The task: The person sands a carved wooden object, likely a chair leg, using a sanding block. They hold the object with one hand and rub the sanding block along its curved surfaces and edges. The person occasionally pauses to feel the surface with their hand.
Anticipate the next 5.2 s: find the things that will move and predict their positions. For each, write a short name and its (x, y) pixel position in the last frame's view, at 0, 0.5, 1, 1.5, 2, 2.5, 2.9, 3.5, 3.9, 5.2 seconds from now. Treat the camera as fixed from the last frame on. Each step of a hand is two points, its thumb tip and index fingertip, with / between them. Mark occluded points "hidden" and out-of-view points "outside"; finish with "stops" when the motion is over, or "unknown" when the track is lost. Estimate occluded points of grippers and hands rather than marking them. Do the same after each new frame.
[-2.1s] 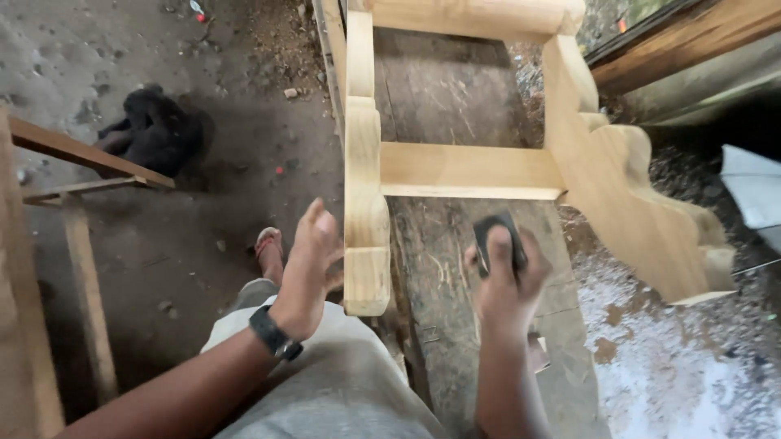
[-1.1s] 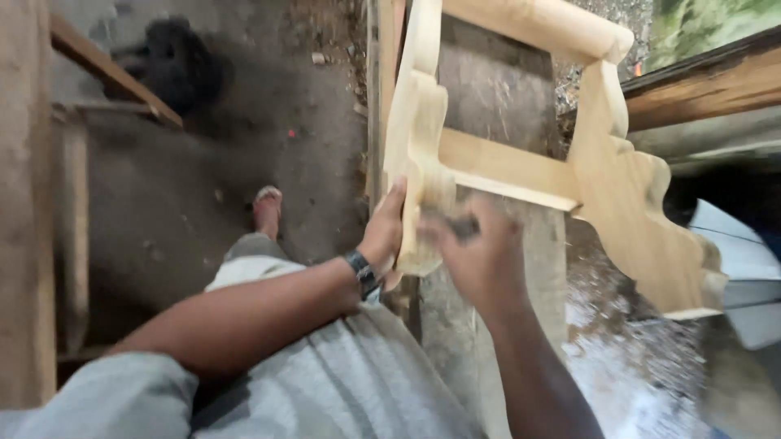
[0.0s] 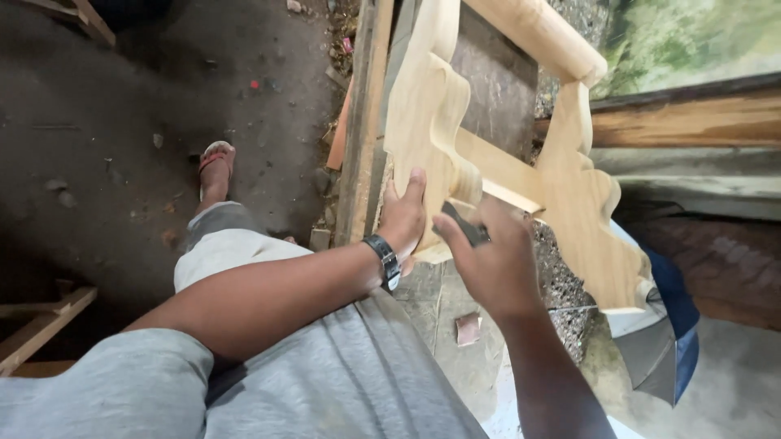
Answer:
dark folded sandpaper pad: (465, 224) (459, 199) (464, 211) (464, 214) (467, 198) (462, 215) (457, 196) (464, 195) (472, 224) (466, 222)
left hand: (419, 164)/(393, 179) (410, 166)/(391, 176) (414, 167)/(391, 178) (413, 168)/(391, 180) (410, 171)/(395, 180) (411, 167)/(390, 183) (414, 166)/(391, 182) (409, 169)/(395, 182) (405, 166)/(403, 178) (398, 166)/(403, 178)
right hand: (430, 211)/(465, 227) (432, 194)/(465, 211) (431, 207)/(469, 223) (437, 204)/(468, 221) (444, 187)/(480, 210) (431, 206)/(462, 226) (431, 189)/(461, 204) (436, 195)/(468, 211) (444, 217)/(473, 236) (445, 213)/(476, 236)

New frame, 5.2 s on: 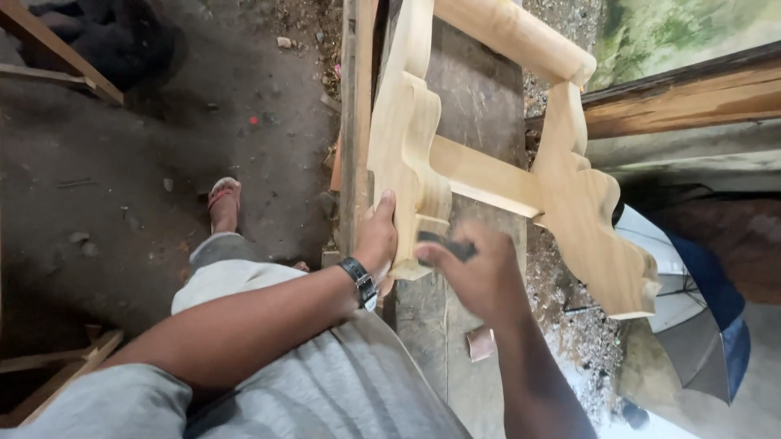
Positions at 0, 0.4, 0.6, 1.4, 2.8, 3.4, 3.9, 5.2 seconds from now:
dark folded sandpaper pad: (445, 245) (441, 222) (443, 238) (450, 214) (437, 222) (452, 222) (454, 239) (519, 283)
left hand: (383, 192)/(391, 202) (384, 188)/(398, 198) (383, 191)/(396, 198) (388, 187)/(406, 199) (381, 192)/(395, 200) (391, 185)/(411, 196) (388, 184)/(405, 196) (352, 190)/(349, 174)
right hand: (422, 239)/(457, 258) (424, 213)/(455, 242) (415, 226)/(452, 248) (429, 208)/(462, 233) (415, 213)/(448, 243) (427, 212)/(461, 239) (424, 232)/(462, 251) (532, 270)/(521, 291)

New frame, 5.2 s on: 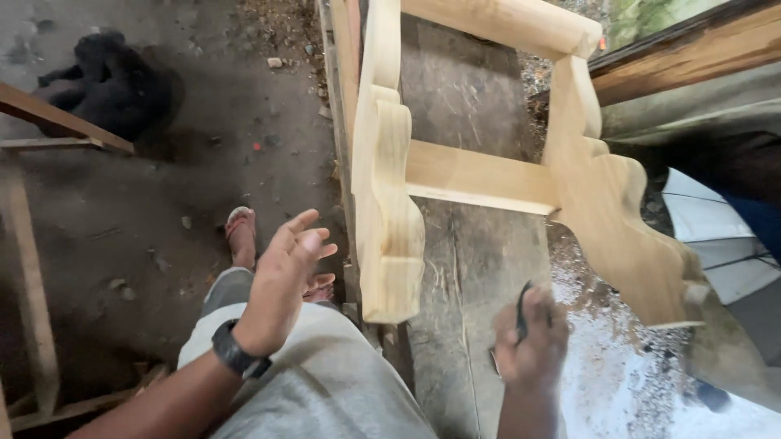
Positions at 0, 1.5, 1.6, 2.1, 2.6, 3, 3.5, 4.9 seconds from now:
dark folded sandpaper pad: (522, 311) (431, 285) (436, 297) (428, 310) (420, 323) (422, 329) (422, 344) (414, 315)
left hand: (314, 240)/(317, 216) (403, 181)/(412, 205) (402, 180)/(411, 206) (403, 181)/(415, 206) (404, 180)/(407, 202) (406, 184)/(409, 202) (401, 184)/(406, 203) (400, 179)/(418, 203)
right hand: (535, 295)/(525, 320) (407, 270)/(441, 300) (409, 278)/(446, 301) (409, 313)/(419, 302) (402, 325)/(412, 313) (400, 330)/(408, 320) (403, 329)/(400, 344) (402, 323)/(409, 312)

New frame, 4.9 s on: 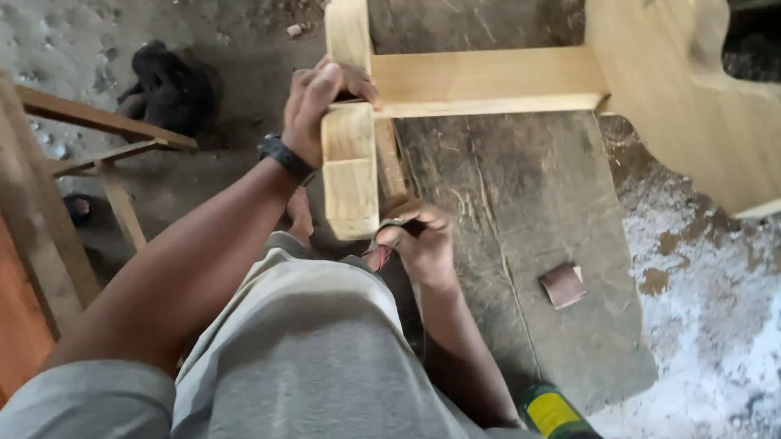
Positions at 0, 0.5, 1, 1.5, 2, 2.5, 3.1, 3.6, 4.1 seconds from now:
dark folded sandpaper pad: (393, 229) (503, 186) (401, 195) (366, 92) (371, 134) (351, 105) (378, 48) (370, 54) (392, 142)
left hand: (331, 69)/(378, 102) (338, 65)/(377, 106) (345, 63)/(380, 103) (348, 80)/(377, 107) (335, 69)/(361, 90) (332, 119)/(378, 153) (335, 122)/(367, 150) (265, 91)/(243, 11) (288, 115)/(302, 114)
right hand: (379, 238)/(389, 227) (524, 161)/(519, 175) (372, 182)/(407, 191) (341, 119)/(375, 112) (335, 137)/(365, 129) (329, 127)/(365, 114) (345, 75)/(377, 81) (374, 69)/(381, 55) (376, 127)/(404, 143)

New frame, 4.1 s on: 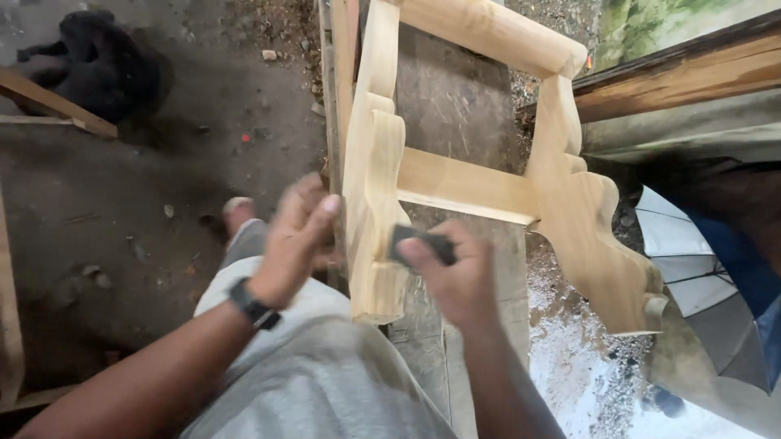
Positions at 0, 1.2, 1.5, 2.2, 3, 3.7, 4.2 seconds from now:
dark folded sandpaper pad: (421, 246) (404, 193) (425, 231) (403, 244) (430, 234) (416, 213) (405, 229)
left hand: (334, 200)/(326, 187) (401, 198)/(391, 188) (384, 203)/(377, 185) (386, 192)/(347, 184) (383, 194)/(347, 183) stops
right hand: (414, 233)/(428, 247) (389, 196)/(417, 208) (405, 223)/(421, 237) (381, 249)/(393, 248) (399, 241)/(413, 249) (384, 215)/(408, 228) (375, 219)/(400, 224)

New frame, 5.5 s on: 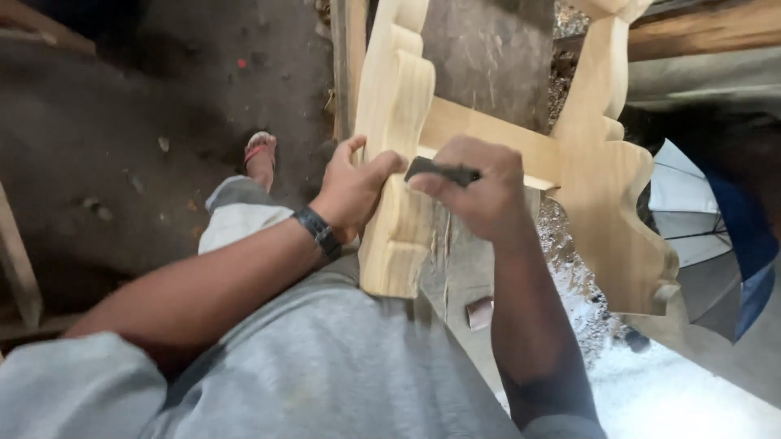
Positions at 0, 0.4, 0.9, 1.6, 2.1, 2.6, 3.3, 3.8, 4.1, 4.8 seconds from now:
dark folded sandpaper pad: (441, 173) (437, 172) (449, 191) (489, 150) (415, 235) (413, 225) (410, 236) (411, 235) (410, 224) (408, 179)
left hand: (404, 160)/(365, 141) (402, 159)/(363, 141) (400, 161)/(362, 140) (356, 120)/(364, 97) (394, 233)/(410, 226) (406, 237)/(427, 197) (397, 256)/(418, 209) (398, 259)/(415, 216) (392, 260)/(413, 207) (380, 228)/(411, 185)
right hand: (411, 191)/(433, 188) (412, 175)/(454, 193) (411, 200)/(456, 219) (499, 165)/(494, 176) (440, 235)/(418, 220) (449, 222)/(423, 198) (449, 222)/(420, 200) (448, 228)/(417, 208) (439, 223)/(413, 204) (442, 198)/(416, 191)

